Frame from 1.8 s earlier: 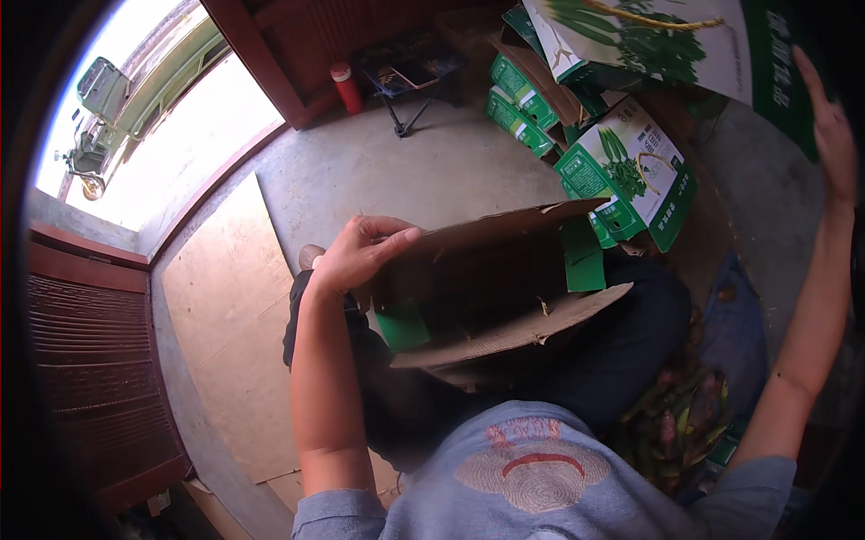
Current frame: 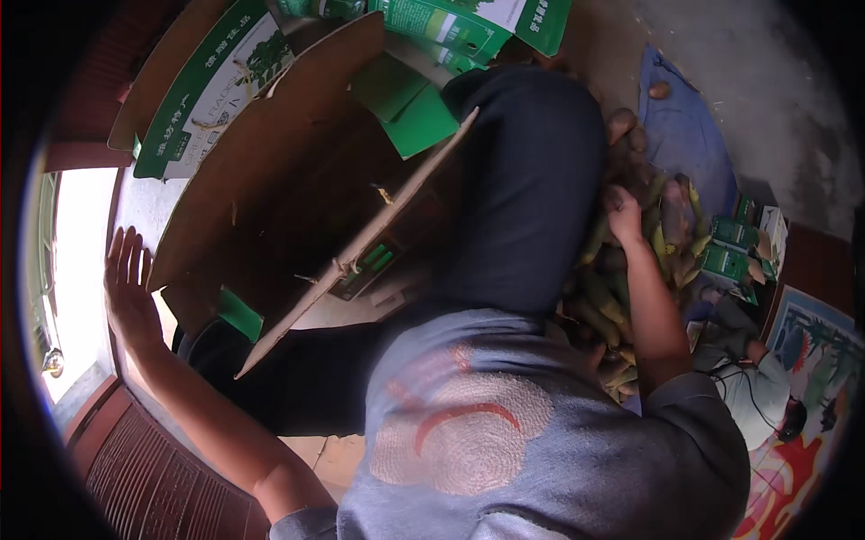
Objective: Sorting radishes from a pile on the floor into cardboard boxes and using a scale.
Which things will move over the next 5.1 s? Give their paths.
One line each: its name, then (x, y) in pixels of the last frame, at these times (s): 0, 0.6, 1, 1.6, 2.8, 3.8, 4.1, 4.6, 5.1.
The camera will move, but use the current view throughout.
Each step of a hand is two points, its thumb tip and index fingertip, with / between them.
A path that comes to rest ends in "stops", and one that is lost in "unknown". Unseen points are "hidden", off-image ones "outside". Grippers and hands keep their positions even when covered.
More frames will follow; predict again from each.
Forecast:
open cardboard box with green tabs: (311, 202) (311, 202) (311, 202) (325, 224) (308, 211) stops
green radish: hidden (595, 241) (687, 111) (267, 235) hidden hidden hidden hidden hidden
thick brownish radish: hidden hidden hidden hidden hidden hidden hidden (623, 190) (380, 43)
left hand: (104, 271)/(116, 239) (115, 265)/(116, 245) (87, 229)/(100, 191) (173, 251)/(173, 211) (92, 275)/(111, 246) (115, 291)/(115, 274) (116, 292)/(115, 275) (99, 245)/(109, 216) (166, 229)/(176, 202)
right hand: (602, 188)/(604, 173) (579, 226)/(611, 223) (700, 99)/(702, 96) (297, 228)/(251, 210) (595, 207)/(592, 197) (562, 263)/(567, 240) (526, 244)/(533, 222) (605, 182)/(605, 166) (460, 120)/(365, 0)

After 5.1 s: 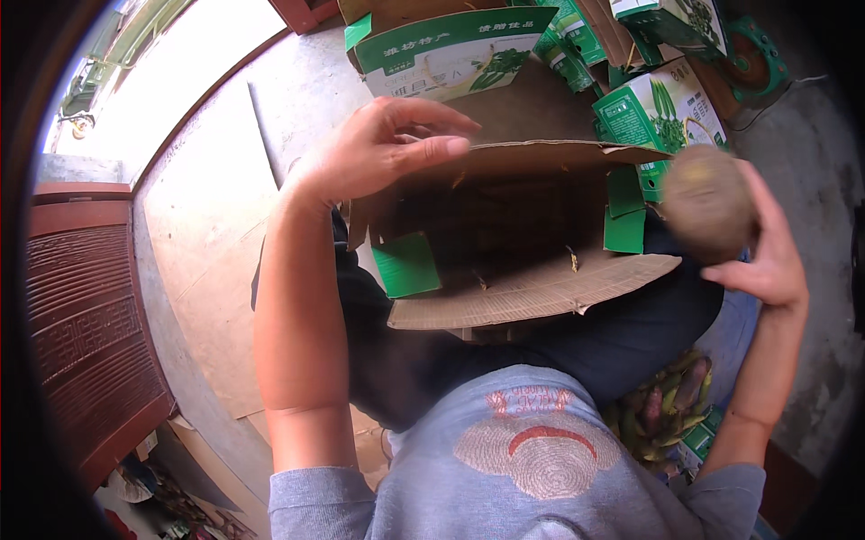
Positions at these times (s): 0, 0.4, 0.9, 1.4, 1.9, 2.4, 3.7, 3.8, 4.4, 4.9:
thick brownish radish: (707, 205) (496, 220) hidden hidden hidden hidden hidden hidden hidden hidden
long green radish: hidden hidden hidden hidden hidden hidden (728, 315) (779, 291) (499, 225) hidden
left hand: (457, 144)/(461, 129) (457, 158)/(460, 148) (454, 167)/(457, 156) (446, 161)/(445, 153) (312, 85)/(324, 72) (266, 108)/(274, 95) (357, 73)/(367, 63) (394, 86)/(404, 74) (432, 173)/(446, 151) (436, 174)/(450, 156)
right hand: (715, 277)/(713, 172) (527, 242)/(502, 188) (558, 236)/(527, 214) (556, 231)/(516, 211) (723, 302)/(710, 310) (602, 382)/(605, 370) (720, 320)/(733, 319) (776, 294)/(786, 294) (547, 249)/(515, 190) (567, 239)/(542, 210)

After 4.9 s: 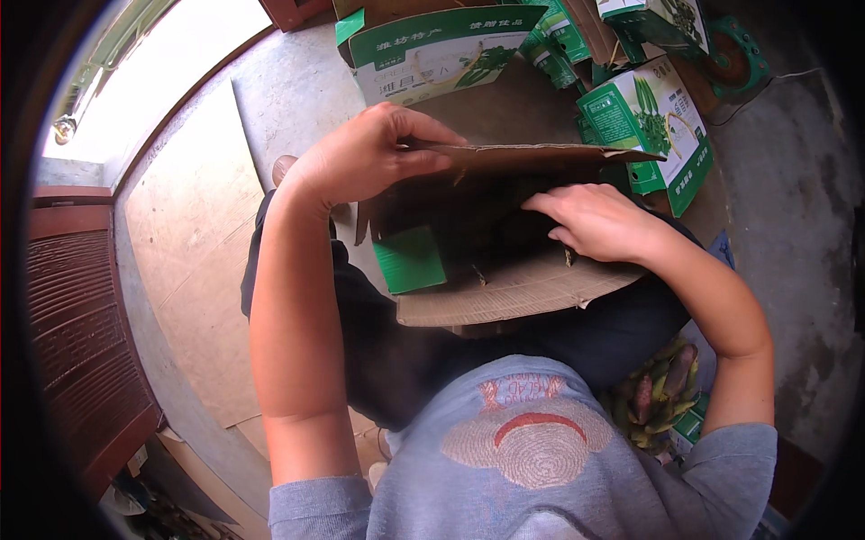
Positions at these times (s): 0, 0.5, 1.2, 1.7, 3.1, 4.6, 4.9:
open cardboard box with green tabs: (500, 236) (499, 219) (499, 219) (499, 219) (502, 230) (500, 211) (500, 211)
left hand: (446, 163)/(457, 146) (372, 73)/(385, 58) (307, 78)/(317, 66) (345, 76)/(357, 66) (413, 170)/(418, 158) (277, 101)/(287, 92) (272, 99)/(283, 92)
right hand: (563, 229)/(540, 202) (741, 288)/(741, 281) (593, 403)/(607, 392) (633, 372)/(649, 357) (737, 226)/(747, 191) (627, 336)/(635, 331) (619, 336)/(632, 342)

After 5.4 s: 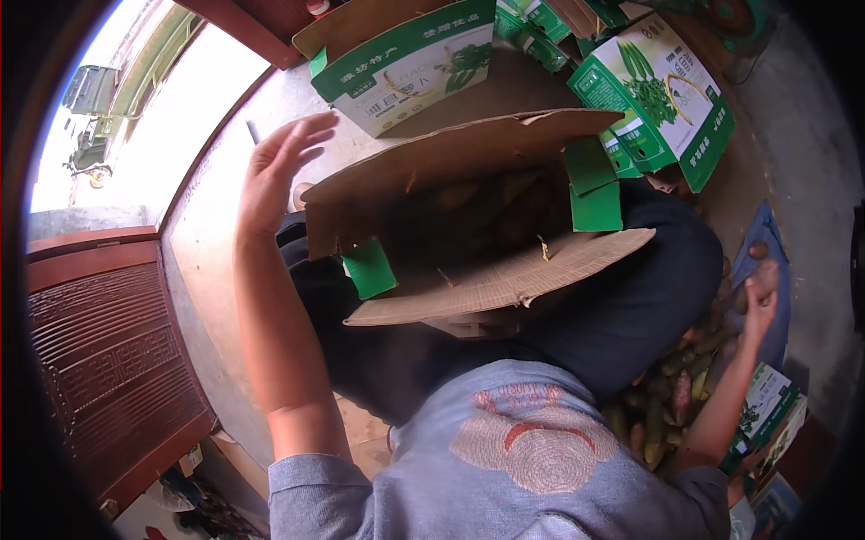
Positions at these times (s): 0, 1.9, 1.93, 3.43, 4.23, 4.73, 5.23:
left hand: (297, 129)/(323, 120) (300, 133)/(322, 125) (299, 132)/(323, 124) (313, 123)/(332, 109) (362, 146)/(373, 149) (338, 140)/(352, 142) (274, 131)/(290, 122)
right hand: (748, 279)/(762, 271) (656, 348)/(658, 334) (654, 352)/(656, 338) (781, 303)/(796, 300) (481, 222)/(451, 180) (769, 264)/(779, 248) (621, 359)/(639, 340)

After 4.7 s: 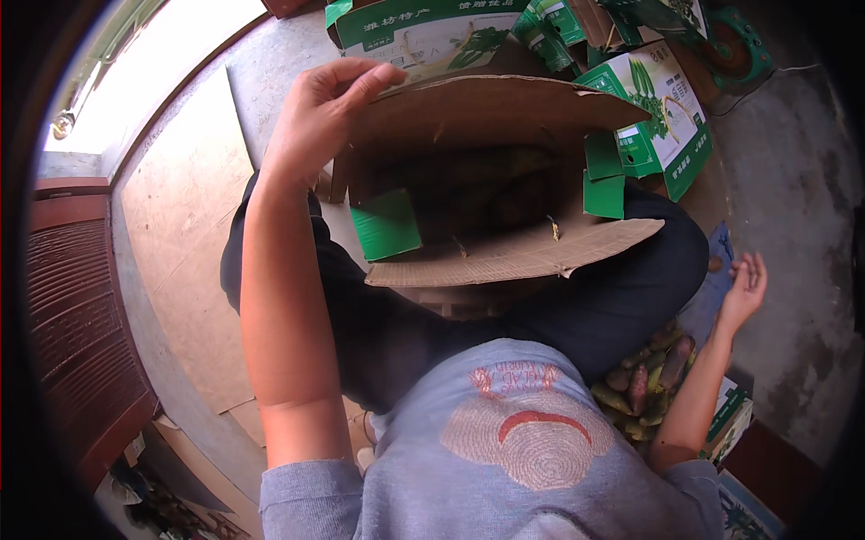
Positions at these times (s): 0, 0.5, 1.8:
left hand: (390, 71)/(395, 81) (296, 55)/(312, 52) (300, 57)/(313, 55)
right hand: (742, 265)/(751, 253) (591, 346)/(609, 329) (606, 350)/(615, 332)

